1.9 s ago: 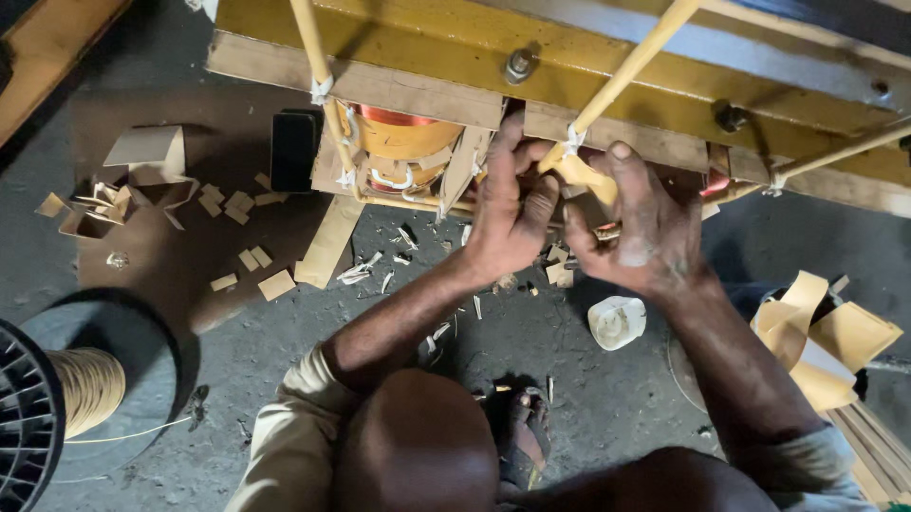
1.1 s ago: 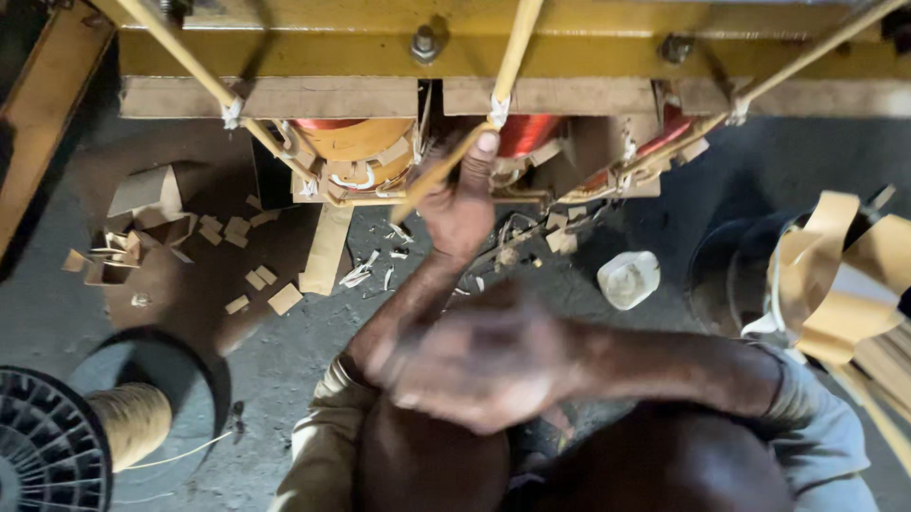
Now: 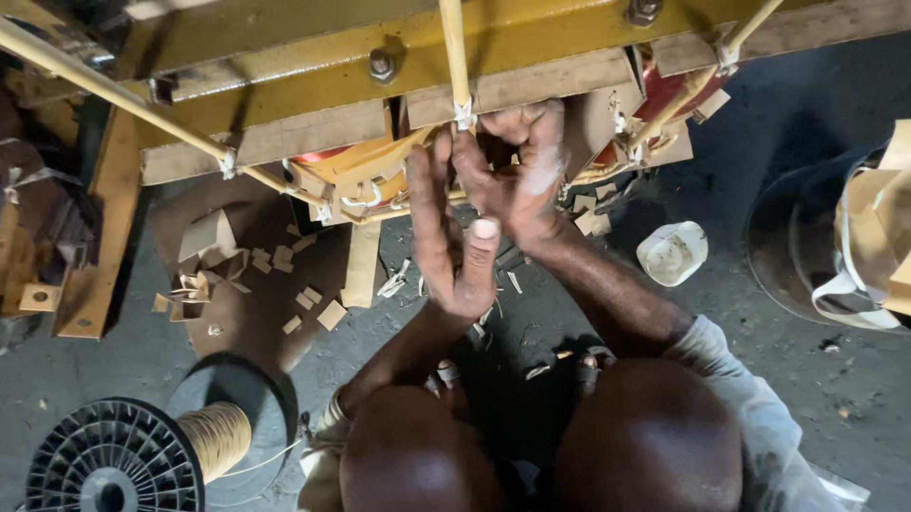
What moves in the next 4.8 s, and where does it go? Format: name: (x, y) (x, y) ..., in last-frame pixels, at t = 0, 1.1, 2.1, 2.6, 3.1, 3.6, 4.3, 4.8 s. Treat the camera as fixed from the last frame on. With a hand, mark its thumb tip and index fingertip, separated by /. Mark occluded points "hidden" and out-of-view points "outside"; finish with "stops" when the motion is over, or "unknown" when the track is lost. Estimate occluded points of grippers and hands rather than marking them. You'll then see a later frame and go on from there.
tan insulating paper strip: (391, 154) (471, 137) (529, 140) (536, 150) (505, 191) (447, 203) (427, 162) (472, 146)
left hand: (485, 220)/(417, 163) (466, 177)/(416, 119) (464, 148)/(441, 127) (461, 134)/(445, 118) (476, 167)/(446, 138) (468, 155)/(457, 140) (448, 183)/(454, 172) (504, 226)/(426, 143)
right hand: (469, 131)/(509, 121) (516, 140)/(535, 94) (498, 139)/(495, 130) (496, 141)/(490, 129) (478, 180)/(485, 157) (461, 238)/(465, 217) (461, 154)/(474, 130) (462, 160)/(467, 142)

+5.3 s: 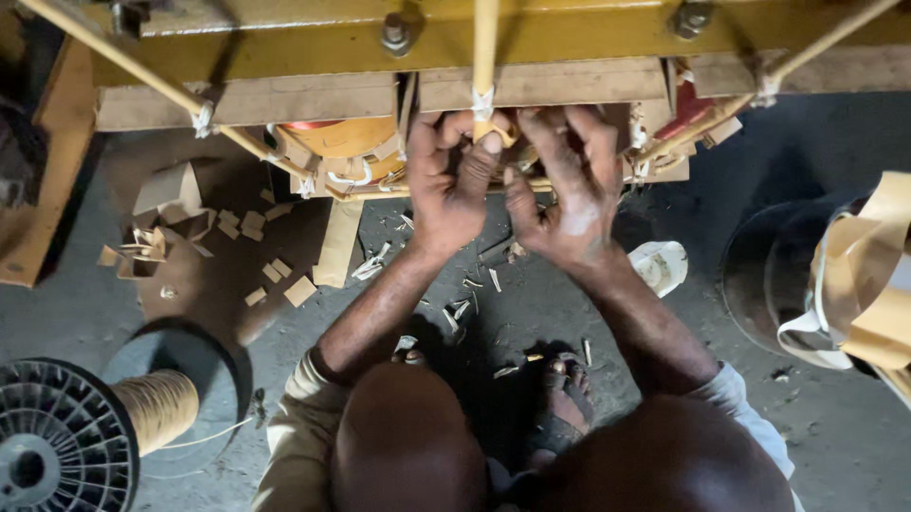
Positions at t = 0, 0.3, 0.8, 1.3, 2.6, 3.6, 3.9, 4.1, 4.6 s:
tan insulating paper strip: (492, 131) (513, 144) (492, 129) (451, 142) (450, 132) (472, 137) (472, 137) (476, 136) (461, 135)
left hand: (493, 140)/(468, 100) (499, 143)/(474, 97) (486, 161)/(475, 132) (469, 138)/(482, 131) (462, 145)/(439, 127) (473, 164)/(464, 135) (478, 156)/(461, 135) (482, 178)/(471, 134) (471, 193)/(458, 134)
right hand: (517, 173)/(533, 123) (510, 167)/(529, 144) (473, 180)/(474, 172) (488, 159)/(499, 126) (551, 279)/(561, 255) (623, 292)/(636, 279) (624, 290)/(637, 284) (607, 275)/(640, 250) (475, 184)/(487, 114)

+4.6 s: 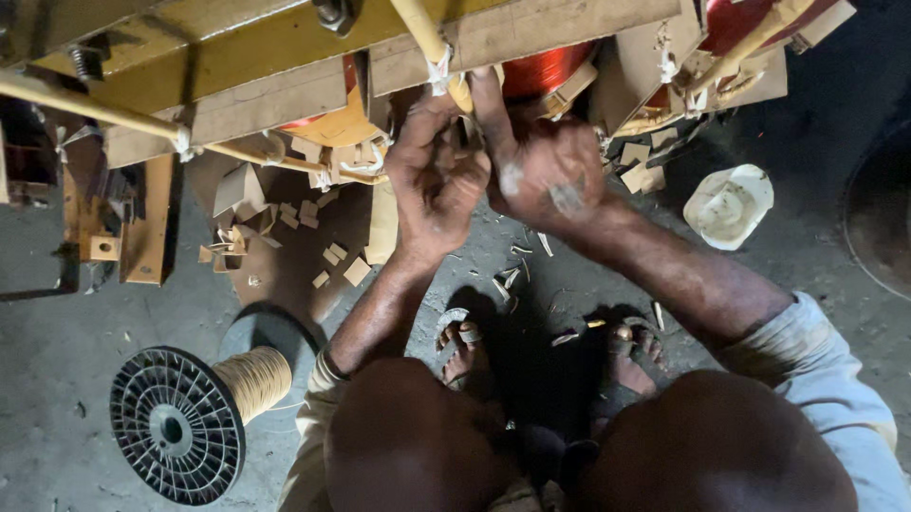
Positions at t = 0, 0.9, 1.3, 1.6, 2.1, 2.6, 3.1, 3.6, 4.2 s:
tan insulating paper strip: (461, 97) (480, 93) (489, 91) (489, 90) (514, 66) (542, 65) (487, 87) hidden hidden
left hand: (481, 161)/(460, 95) (473, 152)/(465, 95) (485, 151)/(461, 86) (506, 124)/(472, 64) (542, 123)/(492, 67) (519, 101)/(527, 73) (485, 123)/(462, 88) (451, 134)/(459, 147) (462, 245)/(444, 207)
right hand: (495, 146)/(489, 65) (519, 182)/(492, 121) (532, 144)/(541, 77) (508, 89)/(517, 78) (508, 105)/(518, 102) (456, 247)/(437, 223) (566, 268)/(566, 251) (541, 311)/(539, 298) (505, 320)/(511, 314)

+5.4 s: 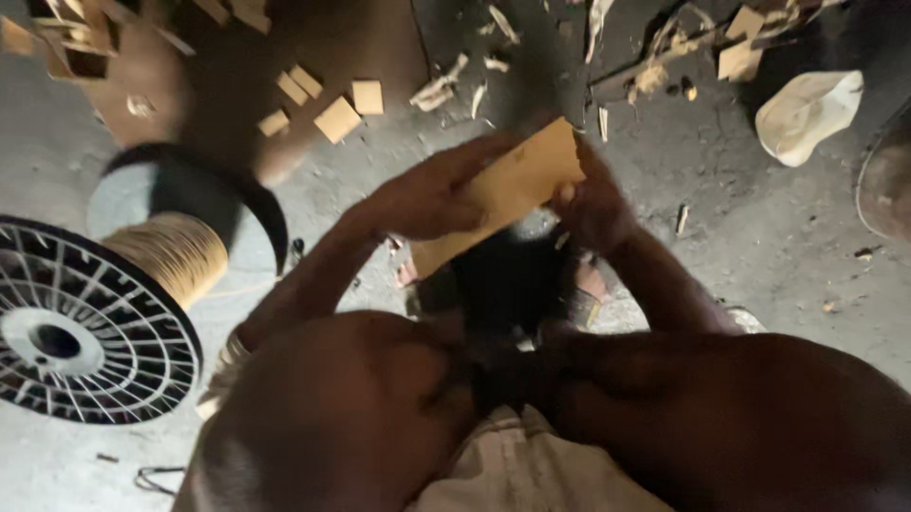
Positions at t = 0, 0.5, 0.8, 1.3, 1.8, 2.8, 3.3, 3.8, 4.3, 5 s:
tan insulating paper strip: (501, 192) (521, 158) (533, 177) (542, 194) (523, 176) (561, 176) (572, 200) (577, 221) (525, 165) (482, 149)
left hand: (474, 222)/(514, 142) (450, 163)/(449, 154) (447, 171)/(457, 157) (439, 196)/(451, 197) (452, 177)/(445, 180) (457, 160)/(446, 134) (545, 200)/(545, 187) (582, 215)/(587, 205) (536, 152)/(522, 144) (485, 100)/(496, 96)
right hand: (557, 184)/(545, 123) (601, 142)/(600, 136) (622, 170)/(620, 166) (640, 199)/(639, 198) (601, 166)/(610, 169) (641, 155)/(682, 103) (602, 192)/(632, 149) (603, 213)/(618, 168) (741, 157)/(760, 142) (757, 141)/(796, 118)

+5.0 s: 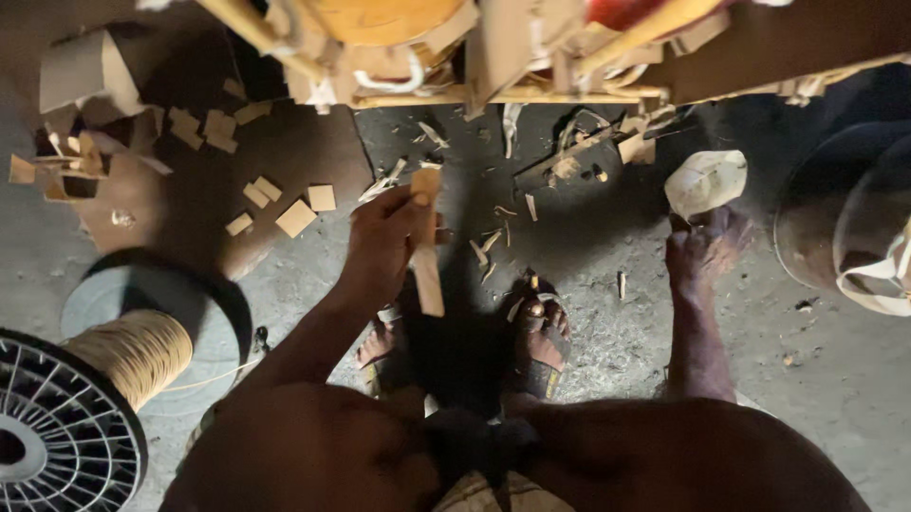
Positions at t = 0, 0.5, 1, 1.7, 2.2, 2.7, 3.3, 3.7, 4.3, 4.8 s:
tan insulating paper strip: (426, 239) (468, 226) (452, 231) (509, 168) (491, 184) (485, 172) (502, 150) (528, 143) (578, 42) (528, 82)
left hand: (423, 199)/(436, 195) (467, 221)/(485, 221) (447, 228)/(470, 209) (505, 99)/(515, 106) (506, 117)/(515, 115) (504, 118)/(502, 104) (498, 102)/(500, 86) (496, 105)/(509, 89) (505, 65)/(501, 59) (484, 112)/(490, 102)
right hand: (682, 214)/(706, 193) (499, 218)/(484, 203) (480, 208)/(485, 182) (512, 205)/(510, 180) (507, 99)/(496, 76) (508, 140)/(502, 101) (491, 179)/(488, 185) (505, 93)/(481, 107) (522, 171)/(533, 95) (477, 144)/(479, 67)

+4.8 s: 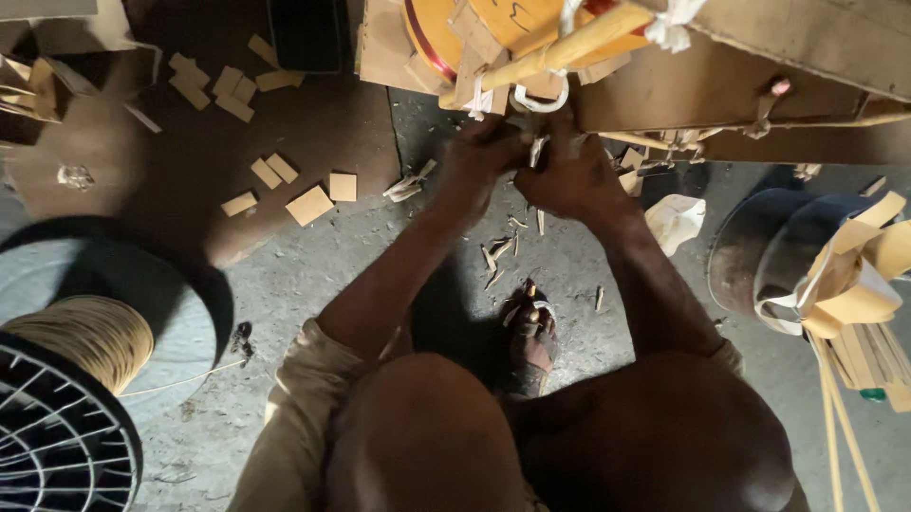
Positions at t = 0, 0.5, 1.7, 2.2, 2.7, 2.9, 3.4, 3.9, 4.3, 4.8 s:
tan insulating paper strip: (580, 112) (533, 136) (603, 108) (604, 88) (547, 116) (528, 126) (530, 146) (552, 112) (539, 116) (522, 120)
left hand: (530, 131)/(532, 122) (542, 137)/(531, 120) (555, 115)/(514, 87) (538, 124)/(526, 99) (542, 129)/(531, 130) (525, 138)/(502, 142) (528, 147)/(519, 158) (546, 118)/(505, 94) (552, 107)/(515, 84) (531, 130)/(530, 118)
right hand: (521, 160)/(542, 90) (534, 151)/(539, 87) (579, 168)/(603, 130) (535, 172)/(555, 100) (514, 161)/(532, 120) (509, 163)/(533, 128) (532, 154)/(551, 99) (555, 123)/(551, 125) (565, 166)/(586, 117) (513, 159)/(523, 93)

